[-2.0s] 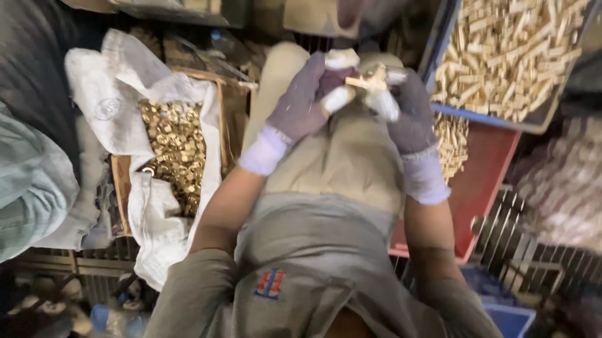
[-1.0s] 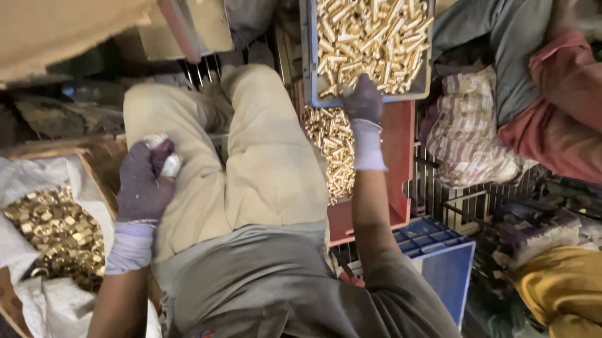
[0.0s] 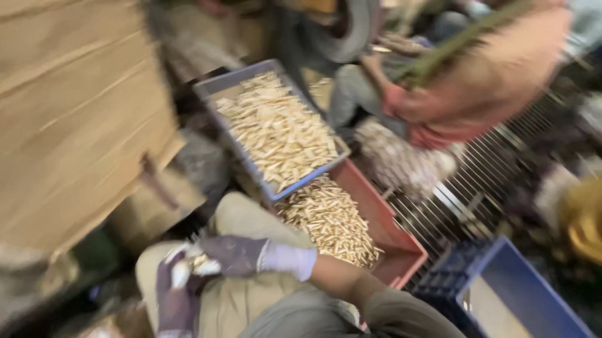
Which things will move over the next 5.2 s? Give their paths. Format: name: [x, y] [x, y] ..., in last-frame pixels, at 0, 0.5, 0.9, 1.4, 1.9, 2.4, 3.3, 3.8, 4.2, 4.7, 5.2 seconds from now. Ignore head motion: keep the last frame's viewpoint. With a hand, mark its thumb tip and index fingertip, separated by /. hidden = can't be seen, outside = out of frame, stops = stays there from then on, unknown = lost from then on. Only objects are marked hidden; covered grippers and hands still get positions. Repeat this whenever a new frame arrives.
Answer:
purple cloth rag: [193, 279] [180, 234] [179, 216] [191, 219] [191, 225] [188, 230] [194, 229] [196, 225] [195, 222] [196, 225] hidden
brass tee fitting: [197, 261] [193, 224] [191, 204] [192, 203] [198, 209] [194, 208] stops
left hand: [184, 264]/[181, 252] [182, 233]/[176, 219] [183, 212]/[176, 206] [180, 210]/[177, 207] [180, 212]/[178, 209] [182, 215]/[178, 211] [182, 213]/[188, 212] [184, 209]/[187, 205] [184, 211]/[184, 205] [187, 212]/[187, 207] [189, 210]/[185, 203]
right hand: [209, 270]/[201, 253] [200, 225]/[197, 211] [199, 206]/[197, 194] [197, 192]/[197, 188] [200, 202]/[198, 198] [209, 198]/[204, 201] [207, 204]/[204, 194] [200, 197]/[197, 191] [204, 196]/[199, 190] [208, 204]/[201, 192] [213, 198]/[196, 191]

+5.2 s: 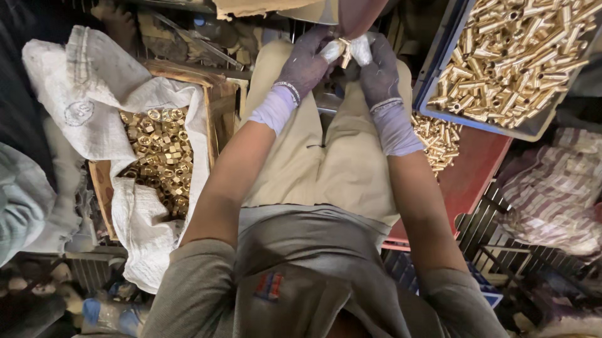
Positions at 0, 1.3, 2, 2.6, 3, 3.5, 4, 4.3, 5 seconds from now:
brass tee fitting: hidden hidden hidden hidden [352, 110] [351, 44] [344, 45] stops
left hand: [337, 51]/[336, 37] [438, 174]/[451, 159] [303, 98]/[302, 77] [347, 127]/[354, 110] [336, 111]/[345, 88] [338, 45]/[329, 28] [335, 41]/[329, 30] [336, 41]/[331, 31] [337, 46]/[326, 32]
right hand: [367, 60]/[360, 35] [525, 173]/[530, 167] [427, 97]/[449, 82] [363, 157]/[360, 138] [350, 120]/[363, 102] [354, 51]/[363, 34] [354, 51]/[355, 40] [356, 42]/[356, 33] [352, 56]/[357, 41]

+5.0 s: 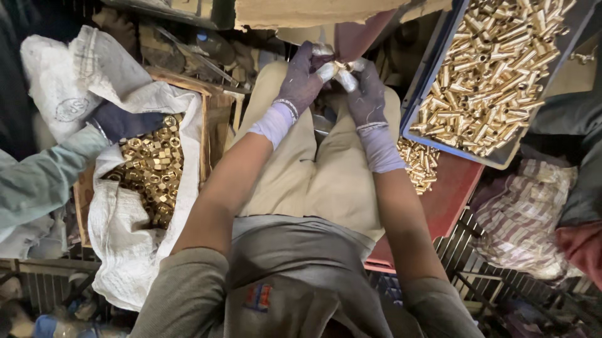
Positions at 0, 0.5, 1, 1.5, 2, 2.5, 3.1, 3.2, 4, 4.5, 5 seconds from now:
purple cloth rag: [320, 62] [320, 62] [338, 124] [333, 115] [322, 61] [324, 83] [325, 84] [327, 85] [352, 166] [387, 163] [315, 137]
brass tee fitting: [340, 67] [341, 72] [375, 125] [363, 126] [346, 67] [342, 65] [341, 72] [344, 71] hidden hidden hidden
left hand: [333, 67]/[323, 54] [334, 66]/[327, 54] [357, 129]/[361, 109] [344, 132]/[349, 98] [335, 71]/[328, 54] [332, 63]/[323, 48] [330, 65]/[308, 42] [333, 65]/[319, 47] [340, 138]/[373, 142] [331, 170]/[332, 132] [317, 129]/[327, 128]
right hand: [346, 78]/[352, 64] [359, 68]/[348, 66] [372, 141]/[383, 119] [362, 132]/[384, 111] [347, 75]/[357, 61] [354, 64]/[355, 52] [355, 71]/[348, 67] [352, 75]/[345, 77] [377, 192]/[398, 177] [407, 165]/[430, 146] [410, 160]/[419, 143]

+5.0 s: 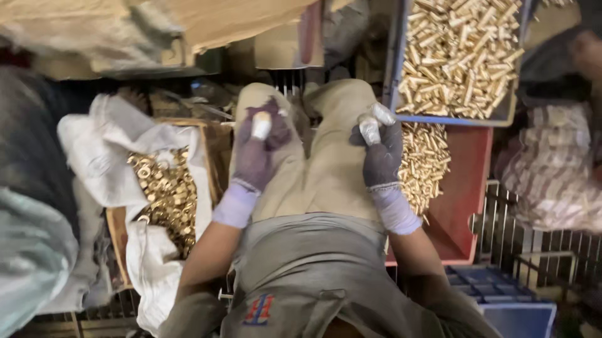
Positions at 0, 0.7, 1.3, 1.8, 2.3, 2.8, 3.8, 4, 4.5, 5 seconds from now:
purple cloth rag: [270, 124] [287, 88] [316, 137] [294, 132] [308, 128] [268, 134] [254, 124] [294, 124] [284, 137] [292, 116]
brass tee fitting: hidden hidden hidden hidden hidden hidden hidden [379, 104] [307, 146] [311, 121]
left hand: [268, 116]/[280, 114] [223, 59]/[224, 44] [269, 71]/[253, 45] [285, 141]/[276, 102] [330, 142]/[321, 115] [266, 120]/[259, 107] [263, 133]/[256, 113] [306, 138]/[294, 108] [295, 146]/[298, 124] [298, 121]/[303, 100]
right hand: [365, 126]/[370, 108] [421, 112]/[445, 94] [338, 143]/[362, 93] [333, 144]/[362, 112] [316, 147]/[333, 100] [365, 136]/[369, 134] [416, 103]/[422, 93] [386, 113]/[391, 96] [309, 161]/[312, 140] [312, 126]/[319, 108]

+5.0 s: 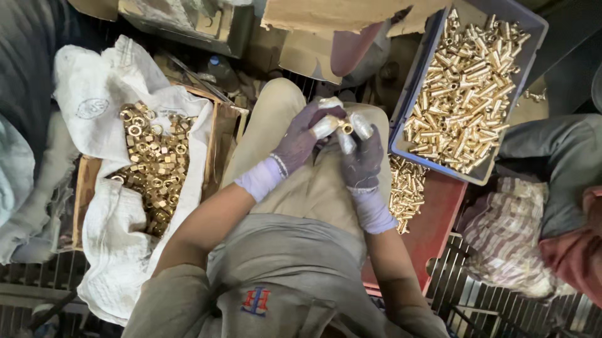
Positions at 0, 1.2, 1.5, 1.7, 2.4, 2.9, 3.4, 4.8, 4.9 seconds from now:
purple cloth rag: [325, 116] [318, 100] [317, 100] [317, 100] [319, 97] [318, 94] [317, 87] stops
brass tee fitting: [343, 126] [328, 85] [328, 86] [331, 89] [333, 109] [338, 97] [337, 88] stops
left hand: [331, 123]/[337, 104] [323, 88]/[323, 80] [325, 88]/[323, 80] [323, 88]/[321, 80] [325, 105]/[325, 92] [327, 102]/[326, 90] [324, 91]/[325, 80] [328, 92]/[324, 79] [330, 90]/[324, 77]
right hand: [343, 130]/[356, 116] [342, 86]/[342, 80] [342, 93]/[340, 84] [343, 92]/[338, 83] [332, 118]/[334, 100] [342, 107]/[348, 89] [340, 94]/[348, 84] [342, 94]/[348, 82] [346, 93]/[347, 82]

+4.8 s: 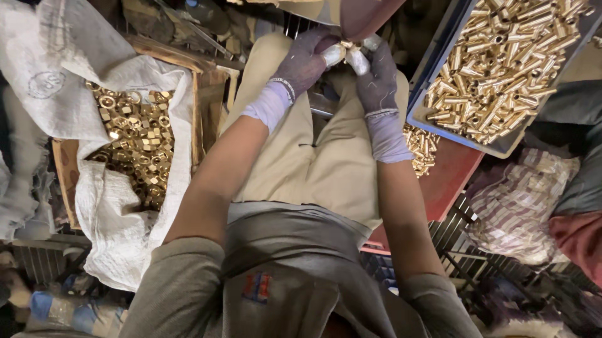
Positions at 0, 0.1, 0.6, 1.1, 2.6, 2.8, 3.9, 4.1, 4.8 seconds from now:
purple cloth rag: [325, 44] [326, 42] [326, 59] [447, 154] [355, 88] [351, 93] [323, 29] [322, 28] [329, 31]
brass tee fitting: hidden hidden hidden hidden [417, 86] [381, 95] [346, 38] [348, 35] [349, 32]
left hand: [337, 50]/[332, 32] [339, 48]/[332, 29] [335, 37]/[336, 36] [445, 159]/[456, 146] [366, 107]/[371, 86] [369, 111]/[374, 84] [337, 35]/[333, 22] stops
right hand: [354, 54]/[363, 39] [359, 54]/[361, 39] [343, 64]/[350, 52] [471, 150]/[476, 142] [417, 102]/[431, 81] [380, 108]/[401, 80] [363, 35]/[359, 24] [351, 46]/[360, 24] [366, 41]/[368, 22]

